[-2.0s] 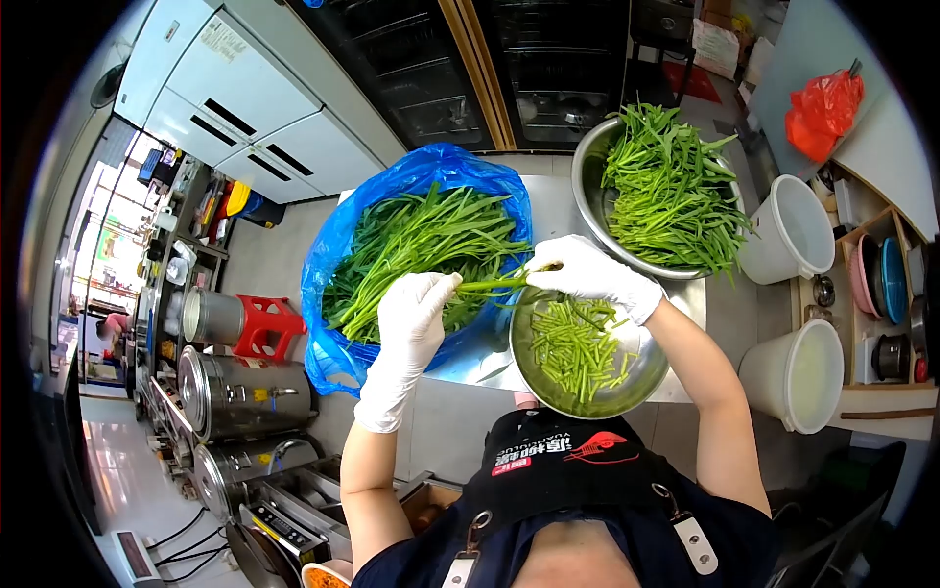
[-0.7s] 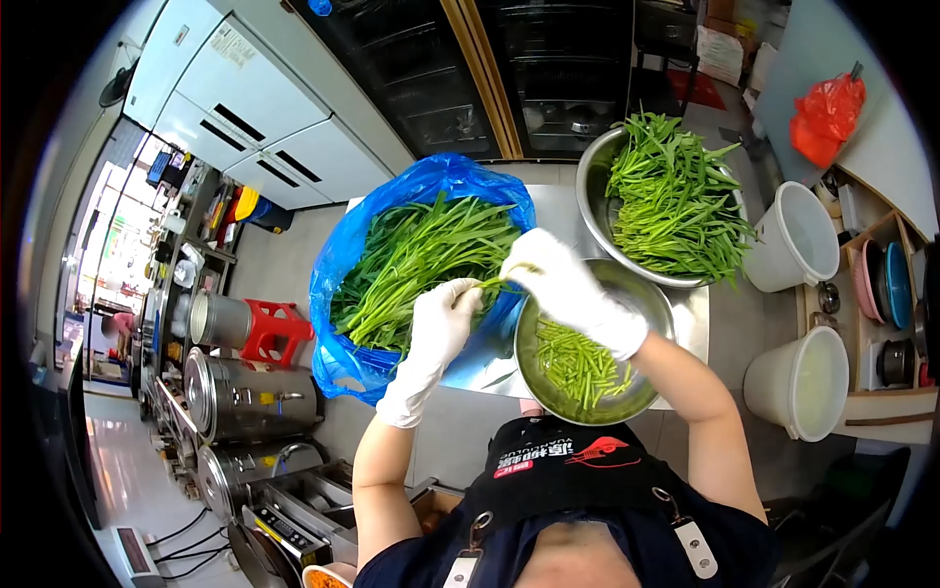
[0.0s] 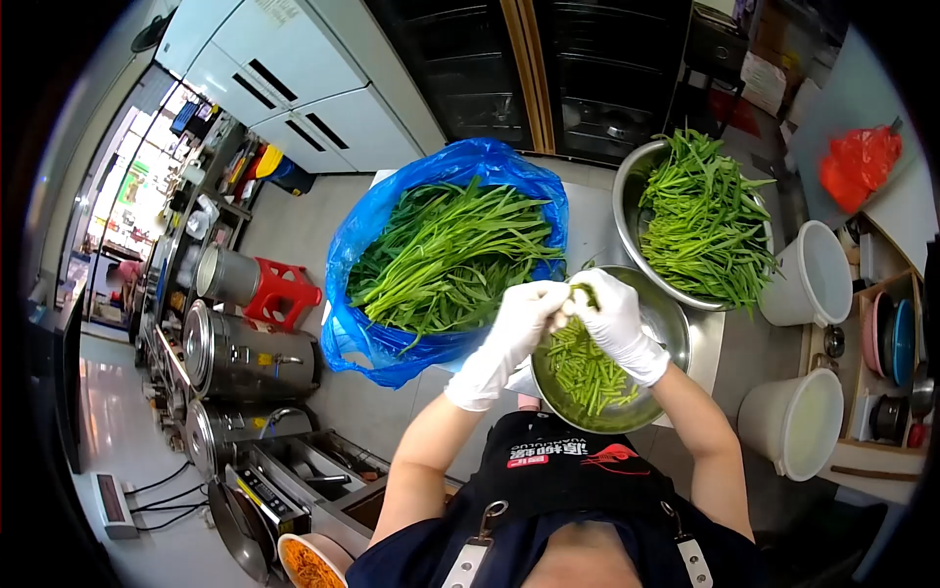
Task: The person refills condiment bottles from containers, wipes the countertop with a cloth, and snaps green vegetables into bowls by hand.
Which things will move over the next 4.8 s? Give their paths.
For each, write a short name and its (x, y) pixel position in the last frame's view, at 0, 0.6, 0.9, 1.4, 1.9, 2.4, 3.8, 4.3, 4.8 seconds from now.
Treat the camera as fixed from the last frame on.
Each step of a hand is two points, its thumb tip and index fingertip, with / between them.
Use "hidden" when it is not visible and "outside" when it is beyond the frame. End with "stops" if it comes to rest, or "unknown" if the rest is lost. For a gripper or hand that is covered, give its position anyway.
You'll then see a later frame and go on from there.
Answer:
bunch of leafy water spinach pieces: (582, 300) (675, 317) (640, 324) (647, 347) (576, 294) (563, 307) (550, 312) (625, 294) (632, 271)
water spinach stalk: hidden hidden (437, 255) (436, 251) (443, 246) (435, 211) (471, 217) (493, 232) (511, 267)
left hand: (566, 290)/(573, 300) (395, 278)/(397, 273) (378, 293)/(377, 284) (361, 280)/(365, 266) (379, 305)/(376, 298) (409, 318)/(413, 311) (483, 319)/(484, 310) (457, 342)/(455, 329) (457, 354)/(454, 337)
right hand: (572, 293)/(575, 285) (721, 264)/(710, 269) (675, 260)/(665, 264) (643, 274)/(643, 276) (518, 276)/(522, 272) (507, 293)/(508, 286) (496, 308)/(495, 299) (618, 230)/(611, 231) (598, 237)/(599, 226)

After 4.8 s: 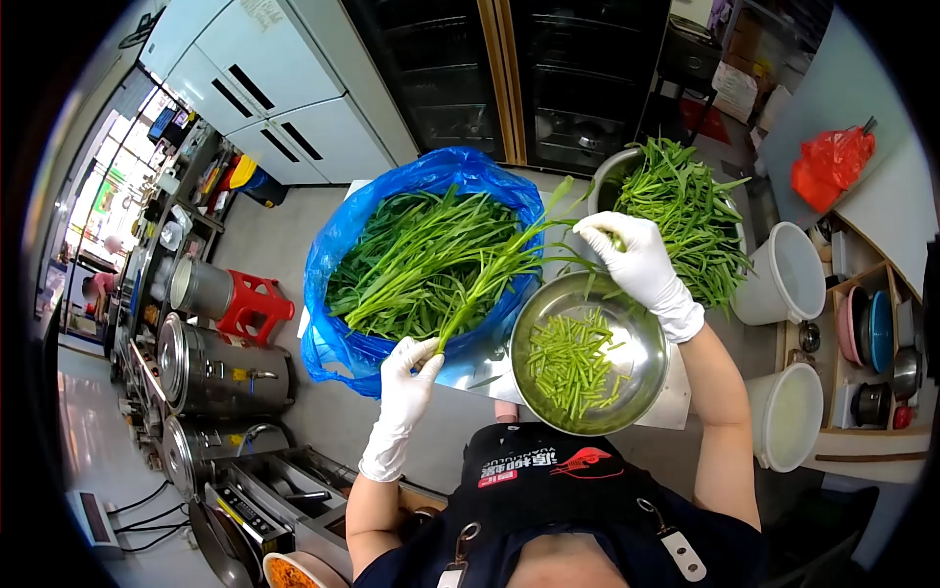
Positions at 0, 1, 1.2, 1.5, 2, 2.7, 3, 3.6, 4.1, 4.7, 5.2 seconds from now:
bunch of leafy water spinach pieces: (614, 270) (610, 275) (613, 275) (614, 273) (608, 282) (576, 353) (657, 328) (644, 331) (616, 335) (541, 317) (532, 323)
water spinach stalk: (492, 272) (504, 299) (508, 300) (514, 301) (521, 298) (546, 336) hidden hidden hidden hidden hidden
water spinach stalk: hidden hidden hidden hidden hidden hidden hidden hidden (406, 262) (442, 282) (448, 284)
left hand: (440, 360)/(437, 343) (448, 365)/(447, 347) (454, 364)/(454, 345) (462, 359)/(465, 343) (486, 333)/(491, 323) (538, 351)/(554, 336) (560, 369)/(562, 352) (354, 311)/(348, 308) (358, 300)/(359, 293) (423, 337)/(427, 335) (441, 344)/(452, 334)
right hand: (580, 238)/(581, 228) (552, 297)/(535, 275) (555, 296)/(535, 272) (555, 292)/(544, 269) (530, 308)/(524, 301) (557, 324)/(551, 320) (675, 278)/(664, 277) (678, 264)/(669, 267) (630, 262)/(616, 268) (463, 335)/(455, 321) (450, 360)/(446, 346)

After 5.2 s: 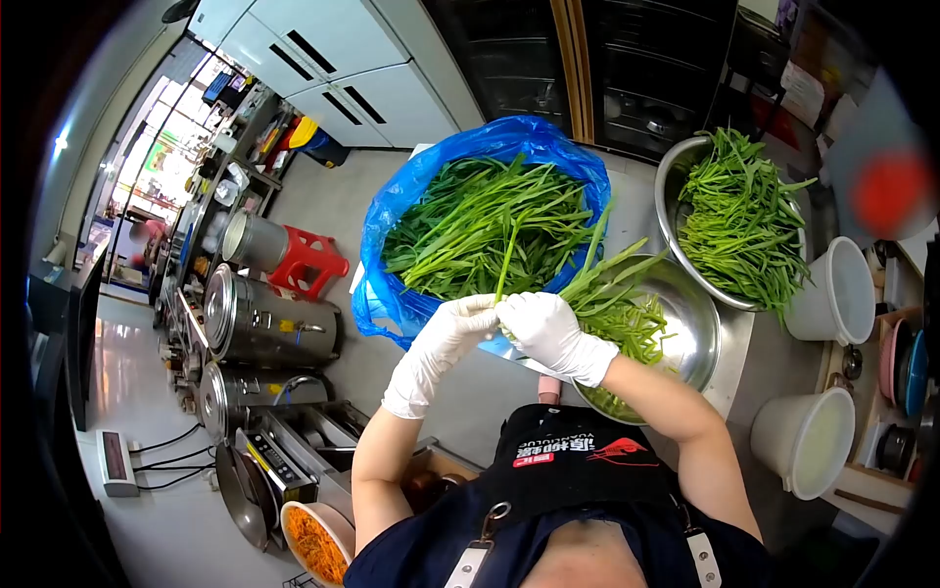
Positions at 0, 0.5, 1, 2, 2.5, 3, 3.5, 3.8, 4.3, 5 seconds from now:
bunch of leafy water spinach pieces: (590, 298) (568, 364) (638, 272) (639, 252) (616, 269) (670, 248) (712, 277) (711, 302) (865, 219) (757, 174)
water spinach stalk: (510, 250) (510, 241) (469, 242) (530, 284) (535, 266) (566, 264) (616, 291) (672, 280) hidden hidden
left hand: (496, 309)/(509, 301) (502, 298)/(508, 294) (438, 339)/(444, 333) (452, 318)/(458, 306) (478, 308)/(479, 297) (535, 279)/(533, 276) (615, 281)/(612, 300) (673, 274)/(674, 281) (630, 332)/(630, 331) (636, 359)/(641, 340)
right hand: (503, 327)/(501, 312) (517, 339)/(520, 336) (587, 255)/(590, 244) (572, 279)/(551, 264) (571, 261)/(571, 248) (598, 249)/(595, 239) (624, 296)/(631, 291) (677, 275)/(679, 269) (799, 166)/(800, 160) (732, 179)/(738, 162)

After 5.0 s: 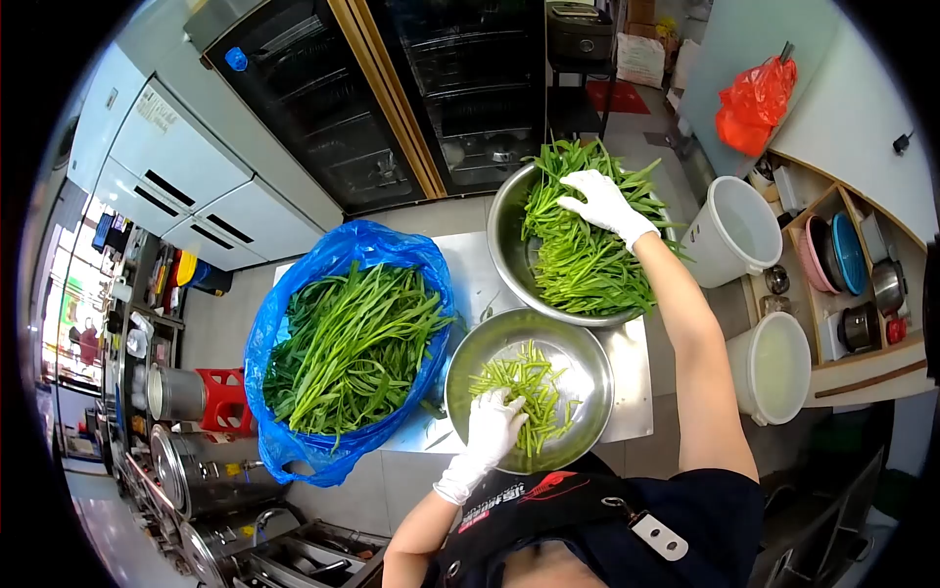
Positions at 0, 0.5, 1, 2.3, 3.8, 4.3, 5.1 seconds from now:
bunch of leafy water spinach pieces: (587, 184) (589, 174) (612, 203) hidden hidden hidden hidden
water spinach stalk: hidden hidden hidden (330, 348) (371, 356) (390, 378) (419, 361)
left hand: (525, 417)/(522, 398) (506, 398)/(503, 382) (527, 360)/(525, 344) (289, 377)/(291, 375) (323, 434)/(318, 422) (347, 434)/(343, 416) (364, 396)/(357, 373)
right hand: (561, 202)/(564, 180) (547, 193)/(559, 186) (583, 201)/(597, 197) (500, 328)/(489, 313) (401, 390)/(376, 386) (409, 379)/(399, 373) (436, 356)/(442, 355)

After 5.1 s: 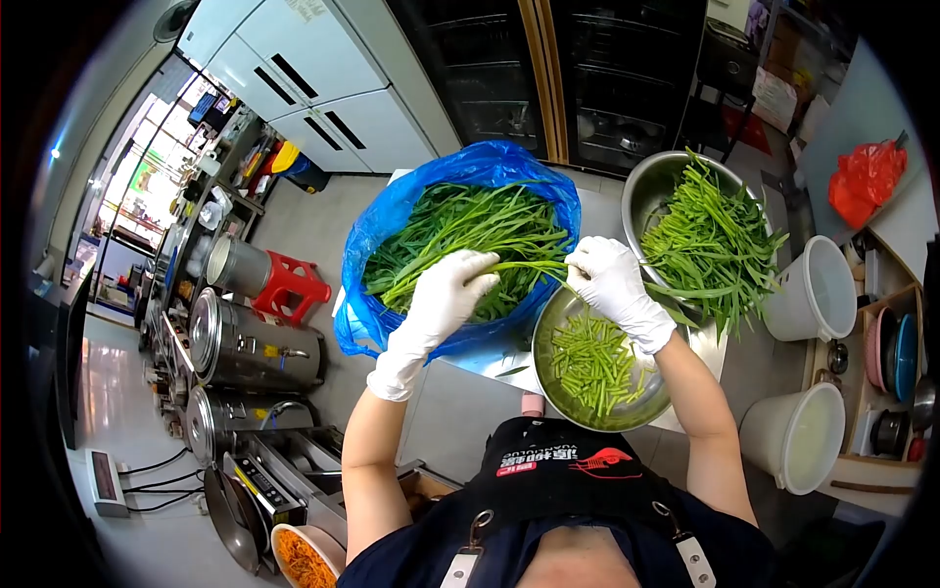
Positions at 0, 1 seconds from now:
water spinach stalk: (558, 268) (593, 299)
left hand: (494, 281)/(493, 260) (557, 307)/(563, 323)
right hand: (573, 270)/(578, 271) (568, 305)/(566, 304)

